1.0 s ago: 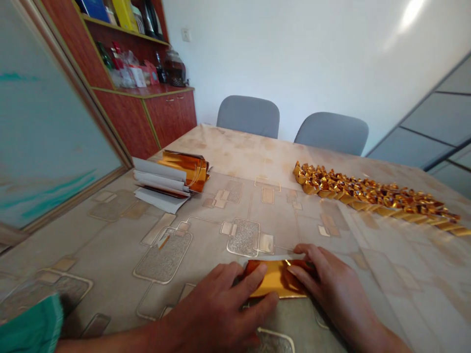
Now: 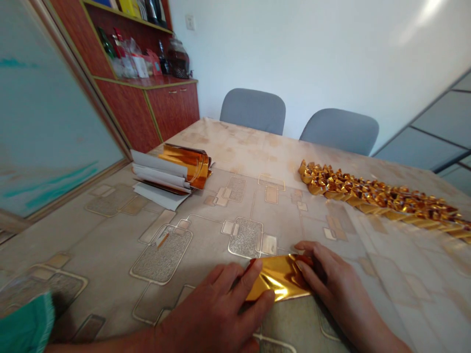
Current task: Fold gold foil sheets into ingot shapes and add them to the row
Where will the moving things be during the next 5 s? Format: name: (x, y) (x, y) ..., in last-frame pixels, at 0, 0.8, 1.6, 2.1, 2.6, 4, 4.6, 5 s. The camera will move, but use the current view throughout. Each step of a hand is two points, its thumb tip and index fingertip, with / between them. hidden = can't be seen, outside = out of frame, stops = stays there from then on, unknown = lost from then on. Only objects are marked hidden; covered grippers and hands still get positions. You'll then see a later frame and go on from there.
gold foil sheet: (278, 277) (280, 274) (279, 276) (279, 269) (278, 273) (282, 258) (277, 278) (277, 275)
left hand: (259, 339)/(271, 294) (256, 333)/(274, 291) (219, 328)/(244, 298) (296, 352)/(291, 304) (258, 303)/(251, 298) (261, 258)/(246, 249) (231, 300)/(255, 287) (238, 285)/(240, 284)
right hand: (300, 262)/(294, 253) (281, 323)/(271, 298) (313, 318)/(299, 295) (313, 317)/(299, 294) (305, 294)/(300, 296) (325, 247)/(319, 239) (271, 300)/(265, 308) (267, 295)/(269, 312)

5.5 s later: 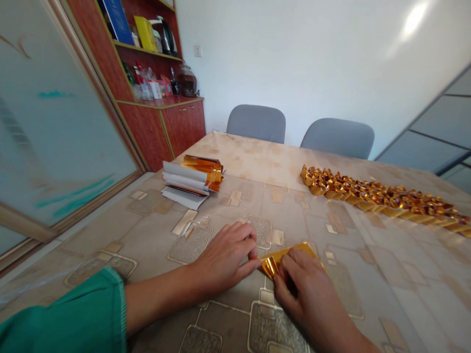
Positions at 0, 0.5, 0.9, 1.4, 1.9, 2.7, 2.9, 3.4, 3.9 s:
gold foil sheet: (288, 261) (286, 261) (285, 259) (285, 259) (284, 260) (283, 260) (283, 260) (283, 259) (276, 263)
left hand: (259, 262)/(253, 262) (254, 260)/(249, 261) (257, 257)/(254, 259) (255, 261)/(251, 261) (251, 248)/(252, 252) (261, 284)/(267, 278) (257, 290)/(272, 278) (256, 287)/(278, 277) (266, 289)/(279, 282)
right hand: (280, 274)/(282, 285) (277, 271)/(281, 283) (277, 270)/(280, 282) (279, 268)/(280, 280) (280, 270)/(280, 278) (287, 273)/(284, 278) (287, 275)/(284, 282) (281, 274)/(276, 274) (280, 275)/(273, 264)

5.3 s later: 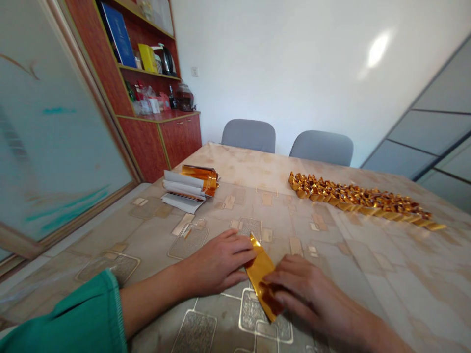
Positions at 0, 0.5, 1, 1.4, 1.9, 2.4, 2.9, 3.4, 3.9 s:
gold foil sheet: (262, 277) (259, 287) (239, 268) (238, 271) (234, 271) (236, 264) (234, 273) (231, 280) (246, 273)
left hand: (253, 278)/(262, 262) (247, 275)/(255, 266) (239, 262)/(247, 254) (240, 265)/(248, 258) (227, 267)/(240, 260) (226, 300)/(229, 283) (220, 284)/(221, 294) (213, 294)/(219, 297) (239, 282)/(250, 274)
right hand: (273, 291)/(264, 291) (256, 255)/(251, 243) (255, 251)/(256, 242) (250, 274)/(244, 273) (242, 310)/(235, 301) (237, 285)/(235, 296) (239, 284)/(237, 292) (236, 298)/(231, 297) (263, 274)/(255, 284)

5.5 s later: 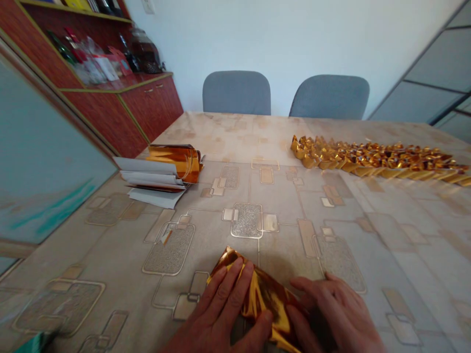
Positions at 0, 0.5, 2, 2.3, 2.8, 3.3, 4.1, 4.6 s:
gold foil sheet: (259, 297) (260, 298) (256, 305) (258, 307) (256, 300) (268, 286) (276, 284) (279, 292)
left hand: (240, 316)/(272, 313) (246, 329)/(280, 323) (235, 331)/(276, 338) (232, 332)/(274, 339) (240, 350)/(274, 329) outside/(281, 289) (258, 328)/(296, 311) (256, 331)/(293, 319)

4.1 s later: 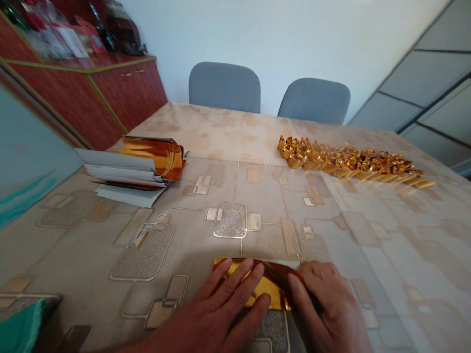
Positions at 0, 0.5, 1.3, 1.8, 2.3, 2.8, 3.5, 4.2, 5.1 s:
left hand: (238, 328)/(275, 309) (235, 332)/(271, 317) (233, 346)/(273, 313) outside/(277, 311) outside/(266, 311) outside/(230, 301) outside/(262, 313) outside/(242, 316) unknown
right hand: (291, 279)/(290, 293) (291, 282)/(297, 298) (294, 280)/(293, 267) (262, 351)/(266, 302) (289, 349)/(278, 306) (287, 350)/(278, 305) outside/(267, 299) outside/(285, 324) (276, 311)/(271, 298)

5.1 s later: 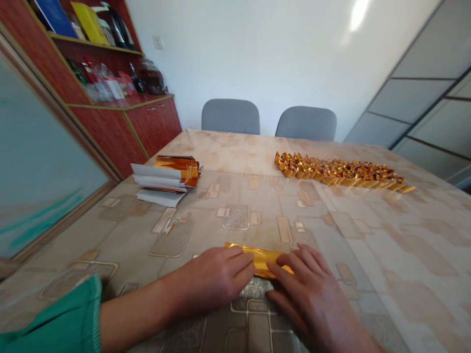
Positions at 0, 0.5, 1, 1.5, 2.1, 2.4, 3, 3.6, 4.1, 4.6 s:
gold foil sheet: (263, 262) (257, 253) (261, 252) (257, 251) (258, 250) (260, 249) (263, 251) (267, 253) (265, 253) (260, 252)
right hand: (272, 279)/(268, 274) (271, 266)/(267, 268) (278, 267)/(271, 260) (254, 266)/(257, 274) (251, 258)/(257, 266) (253, 252)/(258, 264) (256, 251)/(257, 258) (257, 250)/(253, 254) (255, 254)/(252, 252) (258, 260)/(254, 249)

